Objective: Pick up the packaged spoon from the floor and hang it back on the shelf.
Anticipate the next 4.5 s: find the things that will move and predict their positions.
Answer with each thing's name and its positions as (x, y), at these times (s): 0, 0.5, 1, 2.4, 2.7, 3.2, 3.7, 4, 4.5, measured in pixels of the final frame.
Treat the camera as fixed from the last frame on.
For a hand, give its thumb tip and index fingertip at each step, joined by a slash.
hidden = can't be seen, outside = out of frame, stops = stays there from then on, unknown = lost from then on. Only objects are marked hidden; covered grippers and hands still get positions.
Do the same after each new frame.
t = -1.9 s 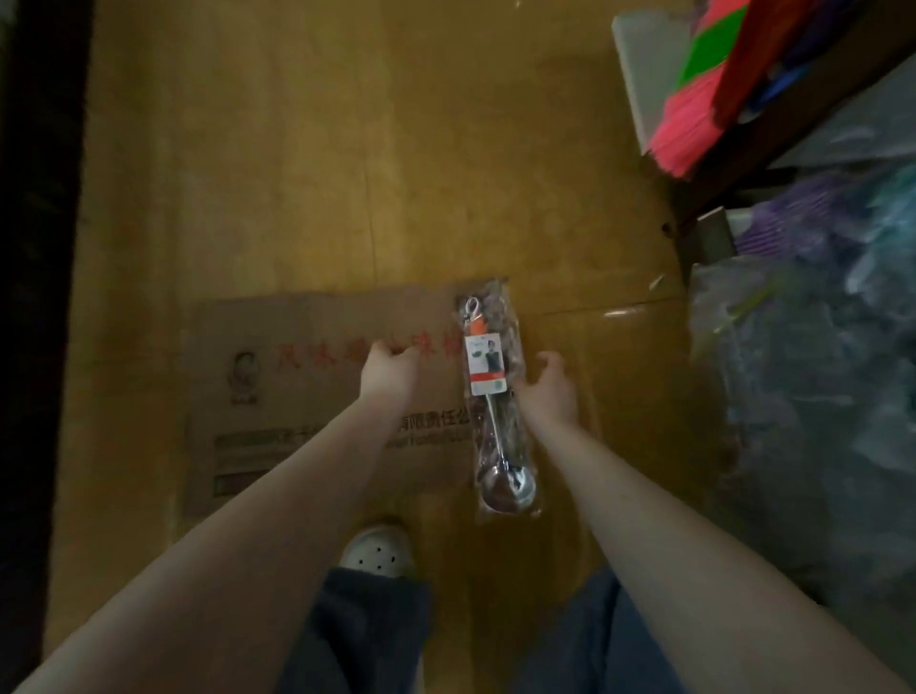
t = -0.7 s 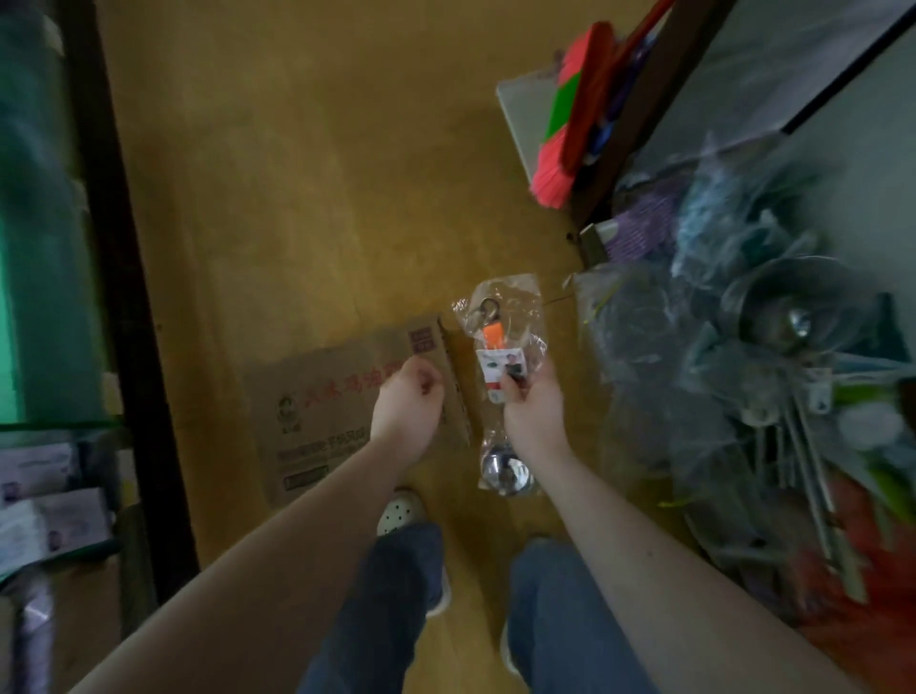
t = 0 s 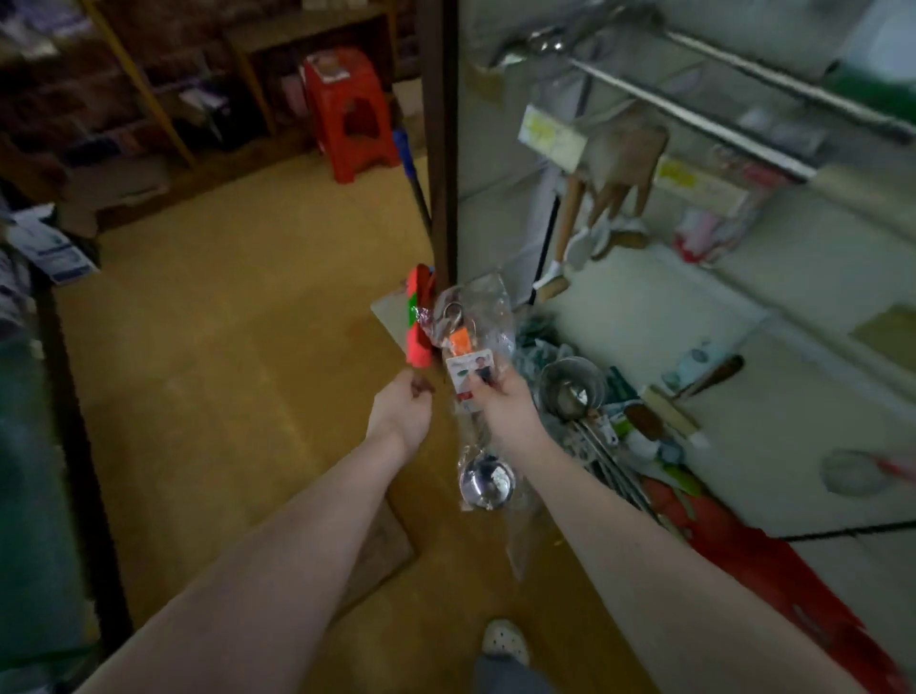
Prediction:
packaged steel ladle with orange handle: (474, 398) (523, 503) outside outside outside outside outside outside outside
left hand: (420, 389)/(428, 388) (463, 402)/(475, 423) outside outside outside outside outside outside outside
right hand: (467, 375)/(461, 358) (554, 440)/(541, 420) outside outside outside outside outside outside outside

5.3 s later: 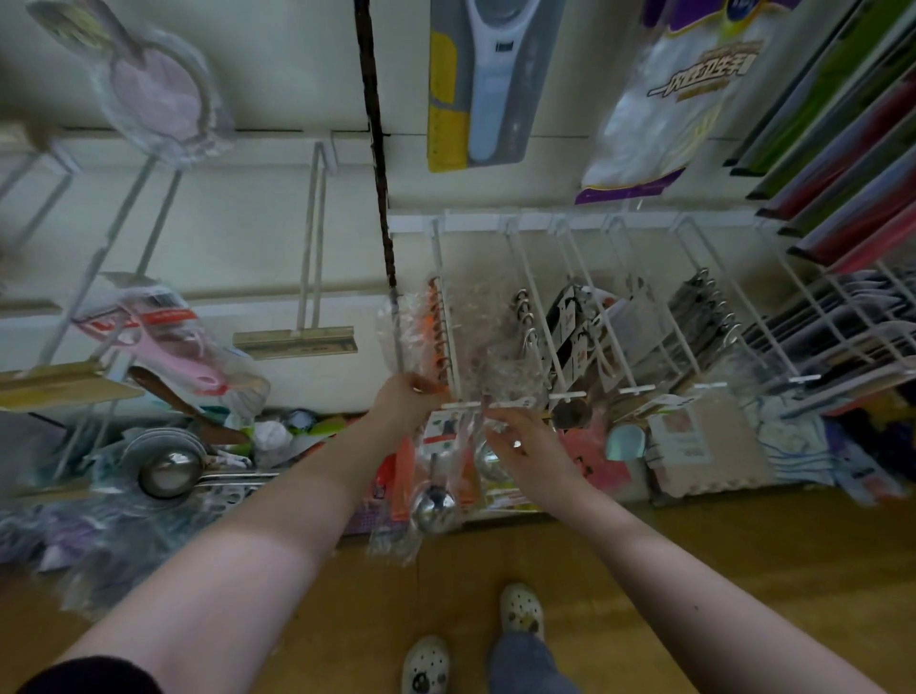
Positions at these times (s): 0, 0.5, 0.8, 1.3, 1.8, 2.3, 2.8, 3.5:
packaged steel ladle with orange handle: (441, 451) (443, 408) (443, 436) (442, 435) (442, 435) (444, 434) (443, 431) (440, 421)
left hand: (452, 394)/(437, 394) (448, 380)/(429, 378) (451, 404)/(424, 390) (420, 416)/(411, 403) (420, 428)/(414, 415) (419, 361)/(442, 359) (444, 393)/(462, 365) (445, 367)/(453, 340)
right hand: (486, 427)/(479, 408) (491, 428)/(483, 408) (501, 450)/(495, 429) (493, 457)/(483, 440) (481, 426)/(486, 423) (486, 389)/(479, 374) (478, 383)/(445, 394) (470, 373)/(431, 380)

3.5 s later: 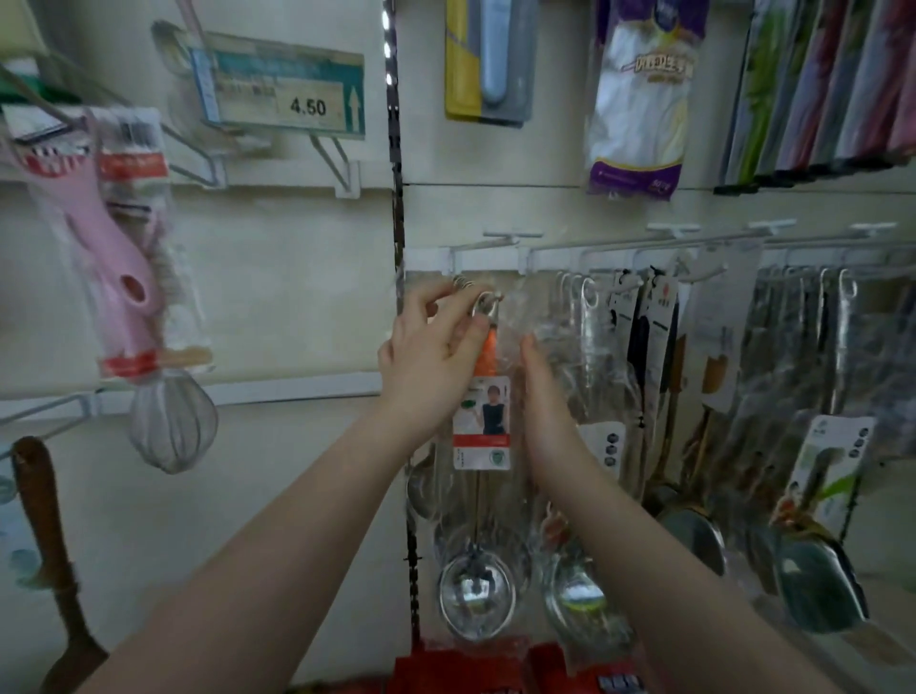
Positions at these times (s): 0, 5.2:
left hand: (480, 307)/(488, 283) (462, 451)/(476, 448)

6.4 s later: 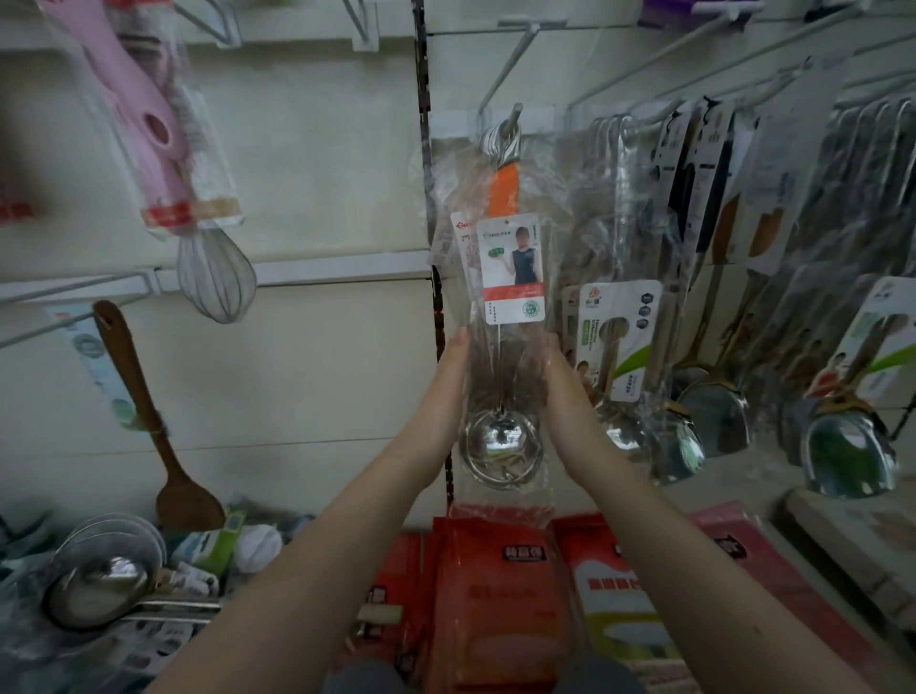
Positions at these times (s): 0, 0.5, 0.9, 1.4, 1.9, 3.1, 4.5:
left hand: (466, 327)/(496, 318) (483, 321)/(483, 337) (660, 349)/(596, 316) (559, 312)/(587, 323) (553, 324)/(580, 328) (570, 331)/(606, 350) (708, 384)/(691, 357)
right hand: (542, 318)/(521, 319) (608, 329)/(587, 322) (733, 345)/(706, 332) (677, 335)/(637, 337) (638, 329)/(594, 342) (650, 323)/(617, 350) (700, 370)/(700, 357)

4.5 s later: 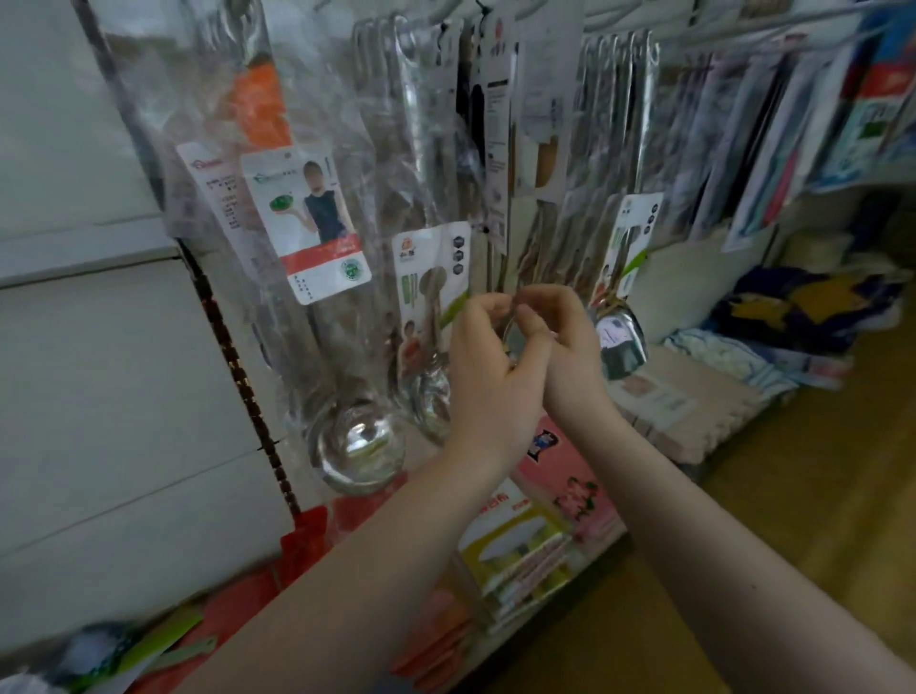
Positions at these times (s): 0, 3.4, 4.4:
left hand: (542, 320)/(520, 296) (576, 243)/(549, 258) (614, 209)/(624, 210)
right hand: (524, 306)/(521, 294) (612, 248)/(580, 271) (739, 151)/(751, 119)

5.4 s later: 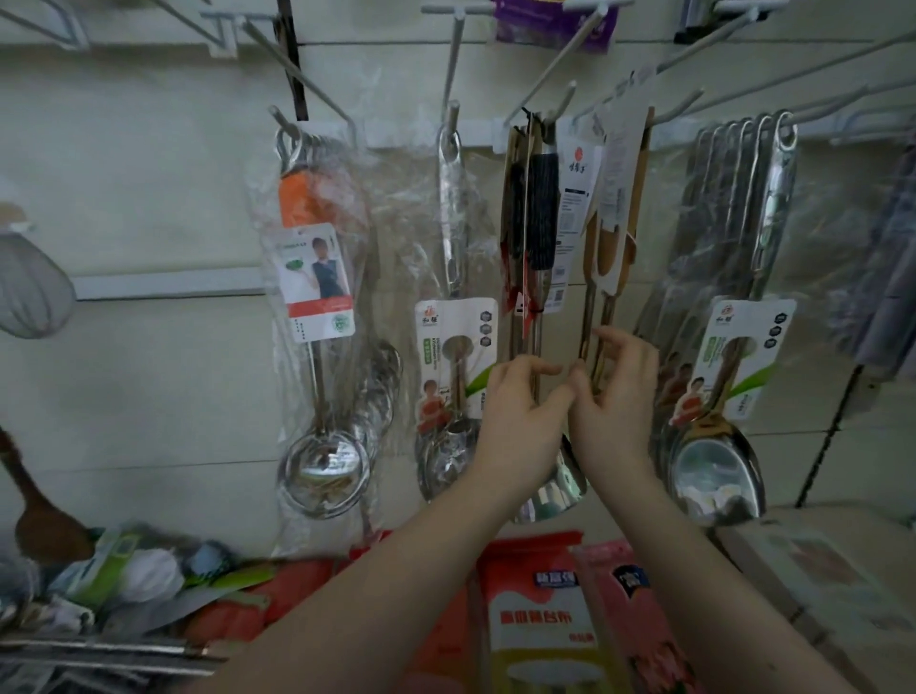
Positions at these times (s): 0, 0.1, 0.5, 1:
left hand: (582, 374)/(572, 366) (570, 369)/(562, 366) (472, 346)/(468, 351) (457, 312)/(440, 280)
right hand: (581, 363)/(591, 329) (562, 365)/(565, 338) (495, 362)/(486, 327) (490, 357)/(489, 310)

